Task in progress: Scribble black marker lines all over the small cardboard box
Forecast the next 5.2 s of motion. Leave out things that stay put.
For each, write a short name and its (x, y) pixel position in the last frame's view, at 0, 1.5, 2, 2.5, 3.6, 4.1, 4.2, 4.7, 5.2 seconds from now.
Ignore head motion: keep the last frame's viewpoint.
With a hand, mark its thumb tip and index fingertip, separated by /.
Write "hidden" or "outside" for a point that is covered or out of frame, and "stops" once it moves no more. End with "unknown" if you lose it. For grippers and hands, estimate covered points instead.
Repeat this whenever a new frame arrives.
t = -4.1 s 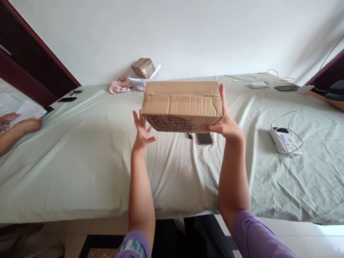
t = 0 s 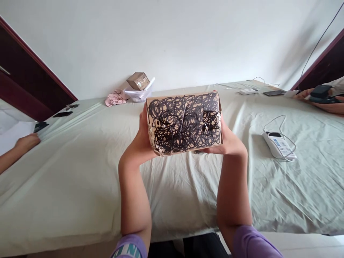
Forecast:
scribbled cardboard box: (184, 123) (164, 123) (158, 124) (153, 125) (150, 126) (150, 126) (150, 126) (153, 133) (156, 137)
black marker pen: (185, 142) (185, 142) (185, 142) (180, 136) (182, 137) (175, 140) (174, 134) (185, 134) (172, 144)
black marker cap: hidden hidden (181, 133) (180, 134) (184, 135) (180, 144) (183, 136) stops
left hand: (175, 144)/(151, 100) (162, 148)/(128, 96) unknown
right hand: (199, 156)/(200, 99) (185, 136)/(184, 99) (183, 135)/(185, 131) (186, 139)/(185, 138) (184, 140)/(186, 138) (187, 137)/(183, 134) (189, 134)/(185, 128) (185, 122)/(180, 121) (167, 138)/(169, 142)

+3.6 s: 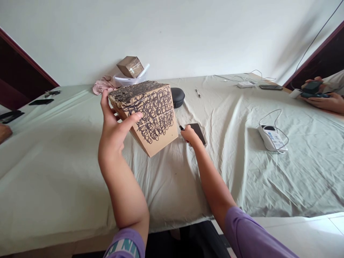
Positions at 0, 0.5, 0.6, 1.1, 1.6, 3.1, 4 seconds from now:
scribbled cardboard box: (146, 116) (145, 116) (145, 117) (149, 124) (152, 129) hidden (156, 124)
black marker pen: (183, 129) (182, 130) (184, 122) (195, 123) (182, 135) (172, 139) (197, 115)
black marker cap: (181, 128) (178, 136) (183, 128) (183, 128) (183, 128) (183, 128) (181, 110)
left hand: (142, 117)/(109, 90) (140, 115)/(105, 91) (139, 114)/(106, 91) (135, 106)/(120, 98) (144, 113)/(126, 106) unknown
right hand: (181, 133)/(183, 130) (185, 130)/(181, 126) (187, 126)/(183, 120) (186, 112)/(180, 111) (165, 130)/(166, 135) (158, 135)/(158, 140) (187, 116)/(186, 110)

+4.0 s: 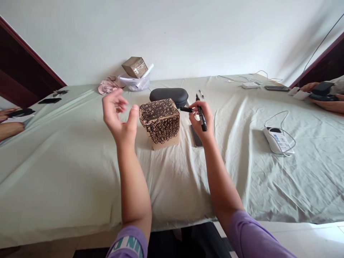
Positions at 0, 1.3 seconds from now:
black marker cap: (186, 110) (174, 120)
left hand: (140, 106)/(125, 91) (178, 123)/(176, 114)
right hand: (192, 116)/(190, 111) (197, 102)/(191, 116)

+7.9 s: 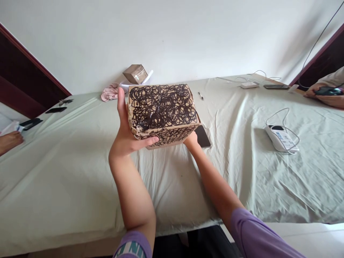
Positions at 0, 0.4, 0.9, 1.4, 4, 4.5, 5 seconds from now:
scribbled cardboard box: (162, 115) (160, 114) (156, 115) (152, 114) (152, 119) (148, 115) (152, 129)
black marker pen: hidden hidden hidden (188, 132) (254, 135) (241, 133) (193, 135)
left hand: (159, 148)/(122, 88) (156, 148)/(118, 87) (154, 148)/(115, 87) (150, 145)/(110, 87) (107, 89)/(148, 90) (136, 135)/(119, 80) (152, 133)/(133, 111)
right hand: (183, 131)/(183, 129) (183, 128)/(183, 130) (181, 130)/(183, 131) (189, 134)/(188, 128) (204, 117)/(211, 129) (200, 117)/(206, 124) (185, 134)/(186, 127)

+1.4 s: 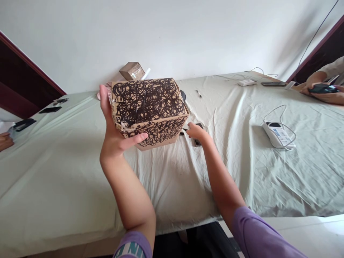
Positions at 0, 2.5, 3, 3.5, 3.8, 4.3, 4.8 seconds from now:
scribbled cardboard box: (149, 113) (149, 117) (145, 113) (150, 128) (154, 127) (158, 129) (158, 129)
black marker pen: (187, 130) (253, 132) (239, 130) (192, 133) (185, 134) (190, 130) (209, 120)
black marker cap: (182, 133) (182, 133) (182, 133) (182, 133) (182, 133) (168, 118) (165, 117)
left hand: (148, 144)/(105, 84) (100, 86)/(145, 88) (132, 134)/(113, 77) (150, 131)/(130, 110) (152, 136)/(134, 112) (161, 114)/(164, 115) (163, 121)/(161, 117)
right hand: (188, 132)/(186, 127) (203, 114)/(210, 127) (199, 115)/(205, 121) (184, 132)/(184, 126) (183, 136)/(180, 131) (173, 124)/(170, 116) (194, 110)/(194, 117)

